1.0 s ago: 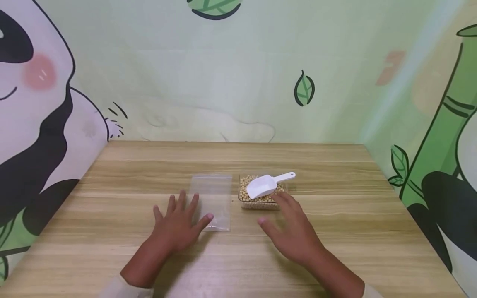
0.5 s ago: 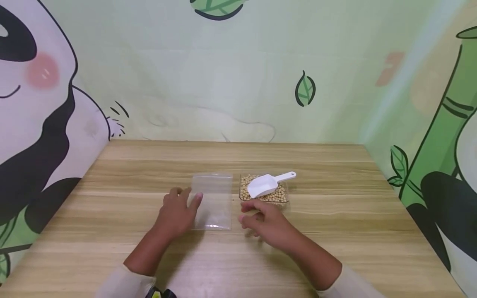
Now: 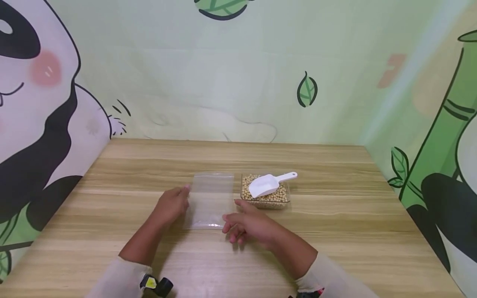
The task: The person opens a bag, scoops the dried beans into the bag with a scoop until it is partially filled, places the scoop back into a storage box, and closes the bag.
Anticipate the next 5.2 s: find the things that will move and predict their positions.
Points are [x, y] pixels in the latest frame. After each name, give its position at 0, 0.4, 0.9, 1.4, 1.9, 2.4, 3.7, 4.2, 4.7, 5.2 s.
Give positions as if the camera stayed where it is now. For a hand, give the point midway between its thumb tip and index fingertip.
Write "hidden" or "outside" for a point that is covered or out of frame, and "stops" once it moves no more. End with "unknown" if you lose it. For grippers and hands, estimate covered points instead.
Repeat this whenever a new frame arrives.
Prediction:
clear plastic zip bag: [211, 200] [211, 200] [211, 201] [208, 204] [209, 203] [209, 205] [214, 197] [218, 197] [222, 198] [228, 203]
left hand: [191, 188] [190, 183] [193, 191] [191, 191] [193, 193] [196, 193] [199, 196] [202, 196] [207, 191] [221, 196]
right hand: [228, 203] [221, 205] [222, 202] [224, 201] [222, 202] [222, 204] [229, 202] [232, 206] [232, 213] [230, 230]

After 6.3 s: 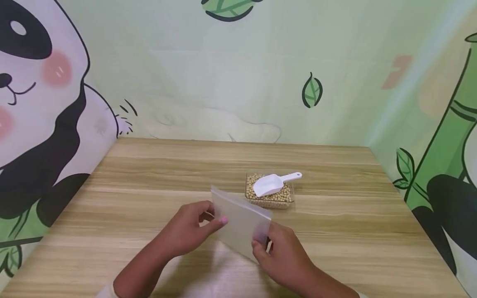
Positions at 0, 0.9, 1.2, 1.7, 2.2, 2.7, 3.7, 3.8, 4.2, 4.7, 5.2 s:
clear plastic zip bag: [240, 225] [235, 233] [240, 233] [244, 233] [246, 236] [241, 238] [243, 241] [243, 241] [241, 237] [237, 237] [236, 231]
left hand: [224, 214] [226, 211] [233, 213] [240, 211] [241, 209] [244, 209] [242, 214] [241, 215] [235, 214] [226, 214] [223, 210]
right hand: [251, 238] [244, 238] [245, 239] [243, 233] [239, 229] [245, 216] [252, 217] [253, 217] [259, 215] [266, 213] [267, 213]

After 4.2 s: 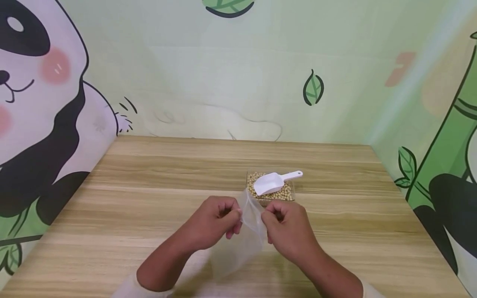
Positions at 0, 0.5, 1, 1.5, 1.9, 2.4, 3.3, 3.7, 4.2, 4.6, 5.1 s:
clear plastic zip bag: [241, 237] [237, 237] [236, 231] [241, 227] [241, 226] [242, 226] [242, 227] [244, 228] [244, 225] [244, 224] [243, 220]
left hand: [236, 214] [226, 213] [224, 210] [231, 210] [231, 211] [224, 211] [230, 208] [244, 215] [248, 211] [249, 210] [247, 207]
right hand: [260, 214] [267, 213] [267, 213] [260, 215] [258, 211] [262, 210] [257, 205] [254, 205] [247, 210] [250, 213] [249, 205]

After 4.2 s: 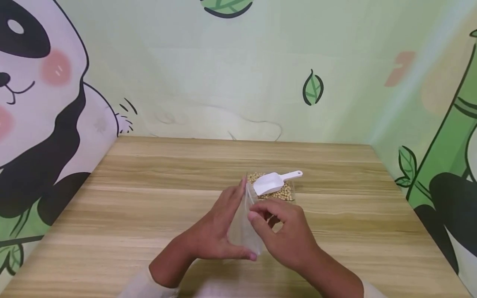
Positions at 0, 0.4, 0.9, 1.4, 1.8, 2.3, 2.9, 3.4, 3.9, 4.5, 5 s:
clear plastic zip bag: [244, 225] [244, 224] [243, 220] [244, 217] [243, 215] [241, 214] [238, 211] [235, 210] [229, 204] [221, 193] [222, 188]
left hand: [247, 210] [249, 210] [247, 206] [248, 206] [245, 205] [243, 202] [240, 202] [237, 201] [230, 195] [221, 184] [221, 182]
right hand: [246, 210] [249, 212] [249, 205] [252, 199] [253, 195] [256, 192] [250, 197] [250, 193] [261, 182] [278, 175] [291, 167]

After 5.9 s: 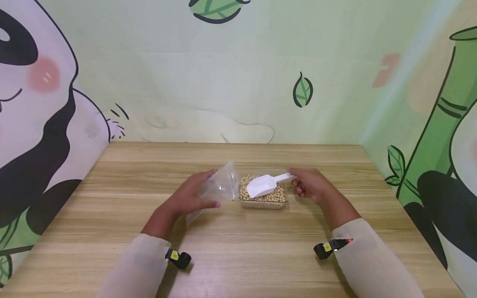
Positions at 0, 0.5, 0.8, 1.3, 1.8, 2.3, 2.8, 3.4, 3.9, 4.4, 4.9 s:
white plastic scoop: [266, 184] [265, 183] [263, 179] [274, 174] [281, 176] [283, 177] [280, 178] [280, 180] [278, 183] [278, 185] [275, 187]
right hand: [282, 173] [281, 173] [282, 166] [286, 159] [287, 159] [288, 159] [288, 162] [290, 163] [293, 168] [292, 173] [289, 177]

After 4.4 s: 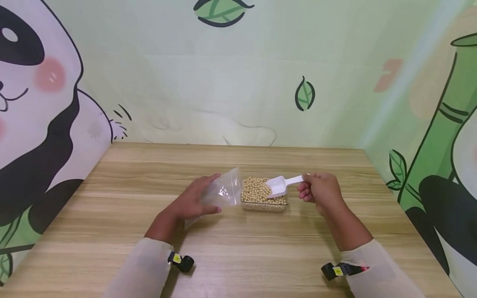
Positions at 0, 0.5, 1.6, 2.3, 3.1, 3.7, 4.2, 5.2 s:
white plastic scoop: [281, 185] [277, 187] [275, 188] [274, 186] [264, 180] [256, 181] [253, 182] [260, 175]
right hand: [293, 176] [291, 180] [290, 184] [293, 184] [285, 178] [277, 175] [274, 175] [280, 168]

